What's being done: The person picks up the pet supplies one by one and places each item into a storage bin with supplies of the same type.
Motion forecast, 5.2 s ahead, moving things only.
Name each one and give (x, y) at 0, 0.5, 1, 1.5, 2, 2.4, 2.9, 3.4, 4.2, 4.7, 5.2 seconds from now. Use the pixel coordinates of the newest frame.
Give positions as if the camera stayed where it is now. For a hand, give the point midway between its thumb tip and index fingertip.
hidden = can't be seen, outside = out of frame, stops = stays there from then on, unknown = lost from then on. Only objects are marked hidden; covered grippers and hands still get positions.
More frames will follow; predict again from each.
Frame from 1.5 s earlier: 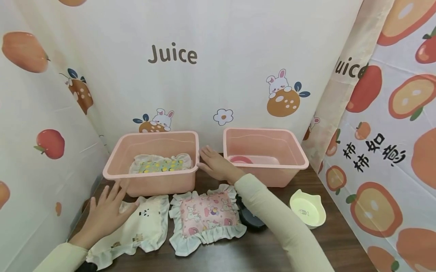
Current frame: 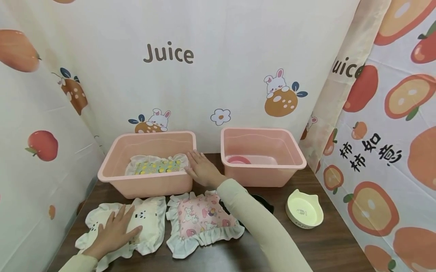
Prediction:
cream ruffled pillow with bear and paw prints: (124, 228) (124, 228) (124, 227) (123, 228) (119, 234) (110, 233) (104, 213) (107, 175) (137, 145) (149, 154) (153, 161)
left hand: (136, 219) (136, 227) (138, 226) (133, 225) (127, 232) (118, 232) (107, 212) (112, 177) (142, 142) (158, 151) (161, 160)

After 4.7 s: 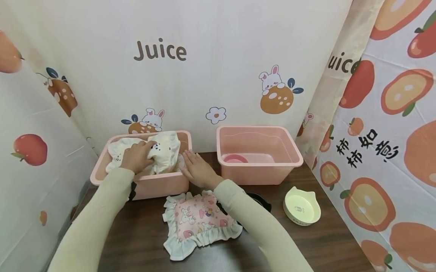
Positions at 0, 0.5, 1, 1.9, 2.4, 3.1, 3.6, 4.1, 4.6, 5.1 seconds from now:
left hand: (153, 151) (156, 161) (161, 162) (161, 163) (161, 161) (158, 154) (154, 164) (167, 197) (192, 214) (197, 220)

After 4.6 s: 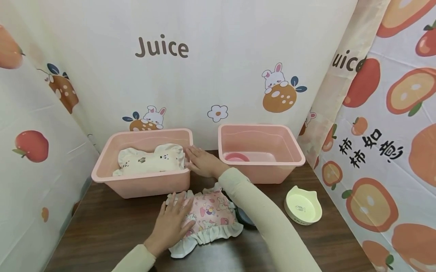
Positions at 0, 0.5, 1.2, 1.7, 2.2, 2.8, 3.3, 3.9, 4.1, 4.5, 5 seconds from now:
pink cartoon pillow with white ruffles: (202, 216) (202, 216) (199, 222) (194, 225) (185, 233) (164, 231) (142, 217) (134, 187) (133, 172) (137, 148) (144, 142)
left hand: (193, 213) (198, 219) (195, 224) (190, 228) (177, 235) (153, 232) (131, 221) (118, 193) (117, 176) (125, 152) (134, 142)

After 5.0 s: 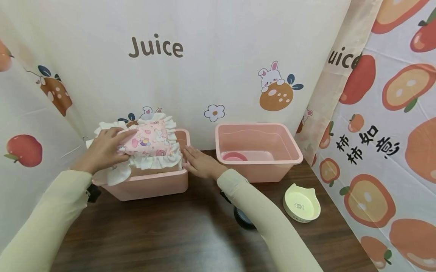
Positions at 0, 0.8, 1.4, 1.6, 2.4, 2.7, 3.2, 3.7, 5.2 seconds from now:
pink cartoon pillow with white ruffles: (140, 144) (148, 155) (149, 159) (149, 159) (149, 160) (149, 161) (149, 161) (149, 160) (144, 159)
left hand: (130, 144) (141, 160) (143, 163) (144, 164) (149, 159) (151, 159) (150, 158) (148, 156) (205, 143)
right hand: (183, 158) (183, 158) (183, 158) (183, 158) (182, 158) (183, 158) (182, 158) (182, 158) (245, 181)

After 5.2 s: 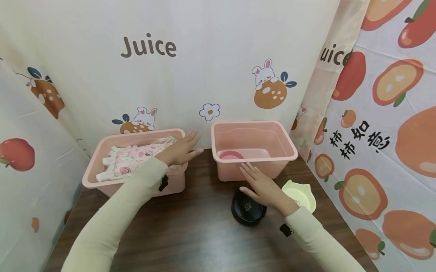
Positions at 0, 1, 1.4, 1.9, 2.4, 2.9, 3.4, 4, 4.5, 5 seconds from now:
black cat-ear pet bowl: (249, 207) (249, 207) (249, 207) (249, 207) (247, 206) (248, 206) (246, 205) (246, 201) (250, 181) (253, 165)
left hand: (201, 142) (224, 153) (223, 153) unknown
right hand: (240, 179) (251, 213) (247, 216) (242, 218) (244, 223) (246, 226) (249, 226) (255, 223) (263, 207) (264, 189)

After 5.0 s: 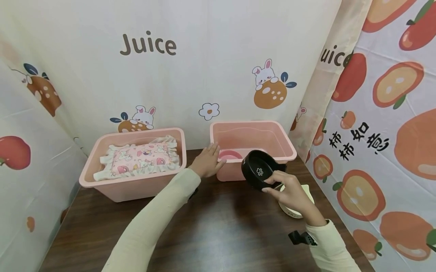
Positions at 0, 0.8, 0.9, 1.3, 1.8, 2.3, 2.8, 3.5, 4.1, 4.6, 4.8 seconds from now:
black cat-ear pet bowl: (261, 169) (263, 140) (261, 137) (258, 135) (257, 140) (256, 147) (254, 150) (252, 154) stops
right hand: (264, 190) (262, 155) (261, 152) (258, 148) (258, 149) (257, 155) (257, 157) (260, 156) (256, 155) stops

